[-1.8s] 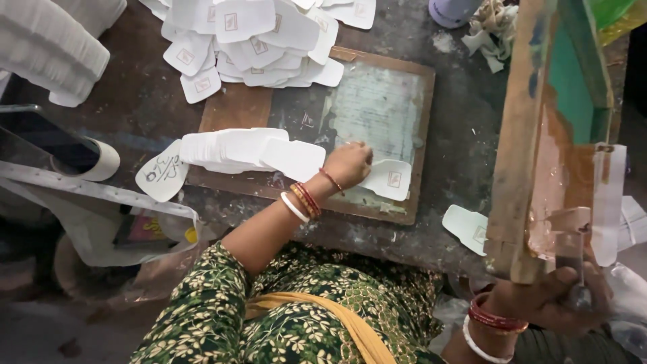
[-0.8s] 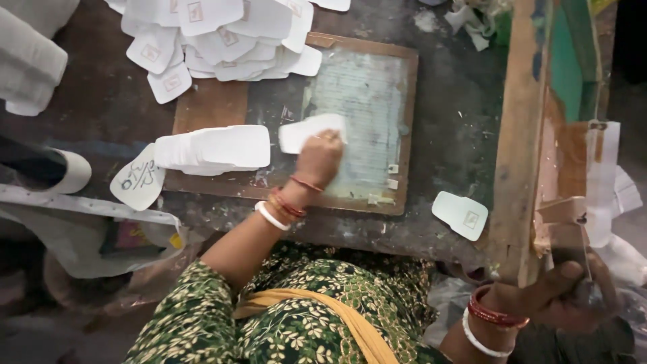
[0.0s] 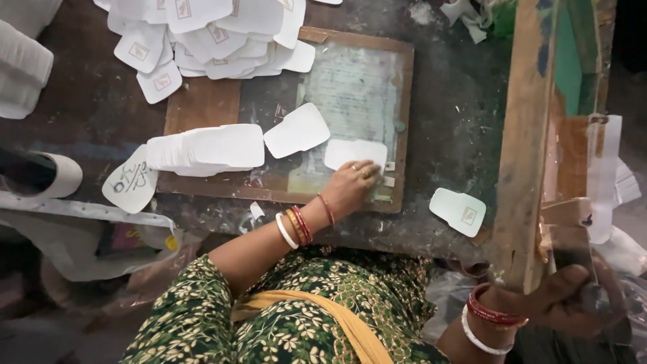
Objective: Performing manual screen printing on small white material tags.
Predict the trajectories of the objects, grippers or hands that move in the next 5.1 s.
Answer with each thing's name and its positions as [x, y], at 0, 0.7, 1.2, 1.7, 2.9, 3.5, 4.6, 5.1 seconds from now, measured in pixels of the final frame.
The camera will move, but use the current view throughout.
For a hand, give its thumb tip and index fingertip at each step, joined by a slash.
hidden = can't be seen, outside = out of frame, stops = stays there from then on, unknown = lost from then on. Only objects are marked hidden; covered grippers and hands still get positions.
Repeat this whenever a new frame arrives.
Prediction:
wooden printing screen with green mesh: [554, 140] [544, 126] [453, 139] [453, 134] [536, 133] [528, 121] [527, 124] [461, 131]
small ink squeegee: [568, 231] [550, 213] [366, 151] [375, 198] [559, 222] [542, 206] [538, 207] [402, 198]
white tag: [356, 156] [355, 165] [324, 168] [324, 168] hidden hidden hidden hidden
white tag: [297, 131] [297, 131] [297, 131] [297, 131] [350, 147] [351, 170] [354, 161] [334, 166]
left hand: [369, 188]/[380, 176] [369, 201]/[379, 193] [340, 225]/[319, 214] [341, 231]/[324, 219] [366, 172]/[371, 168] [370, 200]/[379, 198] [373, 187]/[382, 177] [349, 216]/[345, 219]
right hand: [584, 272]/[597, 265] [560, 249]/[569, 243] [373, 169]/[365, 156] [378, 223]/[373, 206] [566, 263]/[583, 255] [552, 244]/[567, 236] [549, 244]/[561, 237] [418, 208]/[424, 201]

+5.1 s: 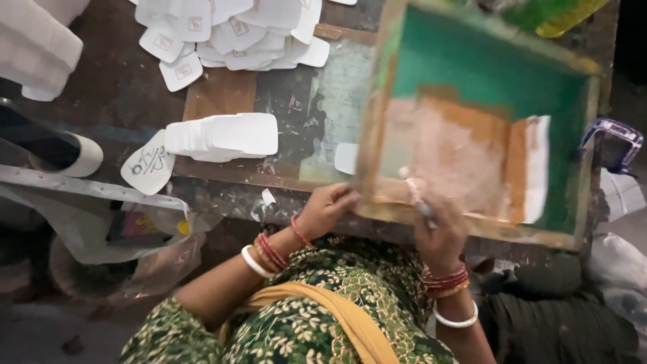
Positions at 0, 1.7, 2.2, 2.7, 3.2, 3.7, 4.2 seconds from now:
wooden printing screen with green mesh: [477, 126] [576, 123] [579, 131] [582, 137] [570, 134] [567, 132] [469, 133]
small ink squeegee: [414, 192] hidden hidden hidden [592, 235] [579, 214] [382, 160]
white tag: [347, 158] [369, 140] [257, 86] stops
white tag: hidden [246, 137] [285, 137] [298, 133] [362, 148] [361, 161] [338, 157]
left hand: [359, 208]/[355, 211] [345, 126]/[340, 122] [268, 133]/[248, 103] [320, 154]/[318, 149] [377, 174]/[386, 165] [380, 195]/[389, 190] [350, 219]/[327, 207]
right hand: [430, 202]/[436, 195] [599, 288]/[618, 282] unknown

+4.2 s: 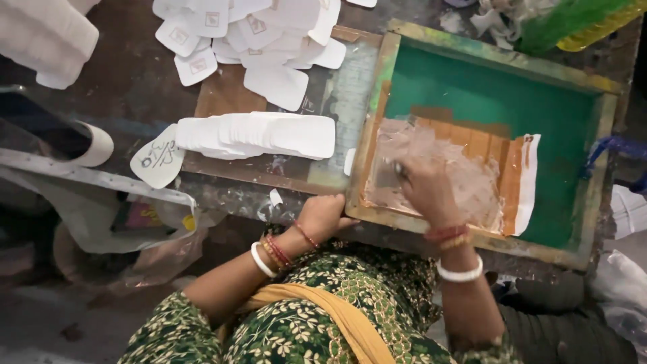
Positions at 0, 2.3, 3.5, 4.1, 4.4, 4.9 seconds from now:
wooden printing screen with green mesh: [482, 145] hidden [576, 133] [480, 142] [481, 141] [518, 125]
small ink squeegee: [394, 167] hidden [583, 221] [394, 142] [391, 196] [482, 214]
white tag: [301, 135] [301, 143] [366, 155] [366, 155] [366, 155] [381, 166]
left hand: [358, 224]/[336, 211] [318, 142]/[323, 132] [390, 200]/[397, 197] [357, 217]/[337, 207] [357, 220]/[341, 208] [365, 149]/[361, 145]

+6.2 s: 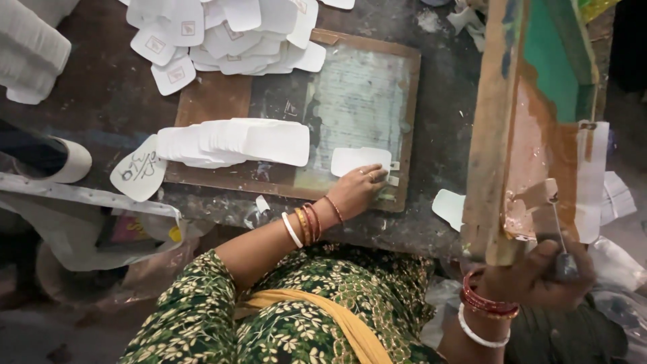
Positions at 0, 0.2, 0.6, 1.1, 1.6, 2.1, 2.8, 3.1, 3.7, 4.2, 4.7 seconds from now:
wooden printing screen with green mesh: [536, 131] [533, 129] [460, 126] [455, 132] [476, 125] [496, 111] [516, 125] [531, 124] [455, 134] [456, 133] [516, 119]
small ink squeegee: [543, 210] [540, 208] [396, 189] [365, 180] [437, 205] [491, 214] [524, 207] [540, 206] [375, 182] [368, 195] [535, 212]
white tag: [361, 162] [358, 161] [332, 161] [332, 161] [357, 171] outside hidden hidden hidden hidden hidden
white tag: [278, 143] [278, 143] [278, 143] [278, 143] [278, 143] [279, 146] [351, 148] [360, 159] [328, 160] [328, 160] [363, 169]
left hand: [376, 193]/[385, 181] [377, 190]/[383, 183] [346, 206]/[342, 208] [340, 221]/[320, 211] [350, 173]/[345, 158] [301, 121]/[290, 108] [367, 177]/[376, 164] [375, 189]/[383, 180] [348, 215]/[332, 210] [342, 223]/[322, 211] [343, 159]/[337, 148]
right hand: [555, 243]/[566, 237] [552, 239]/[564, 236] [401, 193]/[402, 185] [373, 190]/[363, 180] [445, 221]/[453, 216] [497, 234]/[508, 228] [529, 239]/[539, 234] [547, 242]/[560, 238] [381, 189]/[379, 178] [372, 216]/[364, 197] [535, 248]/[550, 239]

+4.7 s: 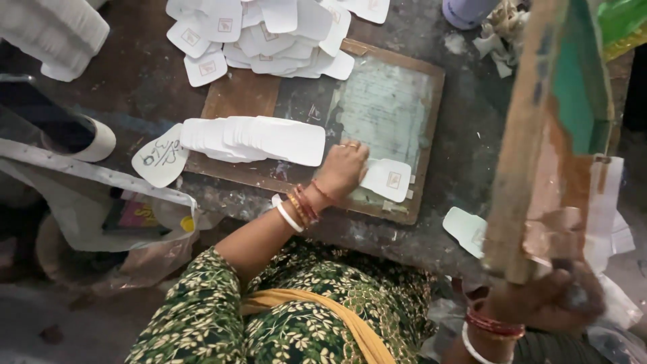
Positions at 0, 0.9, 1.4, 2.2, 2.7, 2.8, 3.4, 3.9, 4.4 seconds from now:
wooden printing screen with green mesh: [551, 147] [569, 151] [578, 157] [481, 152] [478, 156] [480, 158] [501, 142] [525, 145] [532, 137]
small ink squeegee: [561, 238] [580, 240] [591, 241] [426, 152] [402, 151] [401, 140] [455, 224] [512, 237] [524, 235]
white tag: [385, 179] [299, 5] hidden hidden hidden hidden hidden hidden hidden
white tag: [294, 143] [354, 167] [384, 172] [367, 162] [367, 162] [367, 162] [367, 162] [381, 182] outside
left hand: [365, 167]/[361, 155] [369, 195]/[373, 185] [394, 205]/[400, 197] [357, 226]/[339, 218] [358, 230]/[338, 220] [358, 230]/[337, 220] [379, 233]/[384, 215] [367, 161]/[369, 154] [339, 100]/[329, 91]
right hand: [560, 272]/[573, 266] [590, 277]/[603, 274] [599, 279]/[610, 278] [430, 162]/[426, 152] [404, 159]/[405, 156] [405, 149]/[405, 142] [452, 227]/[457, 220] [516, 248]/[523, 244] [528, 249]/[537, 246]

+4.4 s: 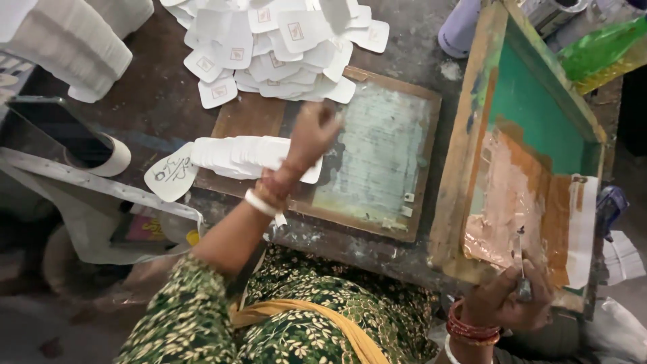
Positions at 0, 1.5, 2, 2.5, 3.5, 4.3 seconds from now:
wooden printing screen with green mesh: [520, 157] [526, 159] [468, 174] [469, 170] [465, 172] [532, 145]
small ink squeegee: [516, 253] [524, 257] [394, 159] [385, 212] [387, 190] [548, 243]
white tag: [298, 162] [298, 162] [298, 162] [298, 162] [298, 162] [383, 189]
left hand: [338, 121]/[329, 112] [387, 241]/[391, 238] [356, 242]/[336, 226] [356, 240]/[334, 223] [354, 237]/[333, 224] [367, 170]/[362, 163]
right hand: [520, 266]/[529, 263] [523, 265]/[526, 264] [399, 172]/[391, 163] [403, 226]/[388, 221] [385, 198]/[382, 192] [560, 262]/[568, 259]

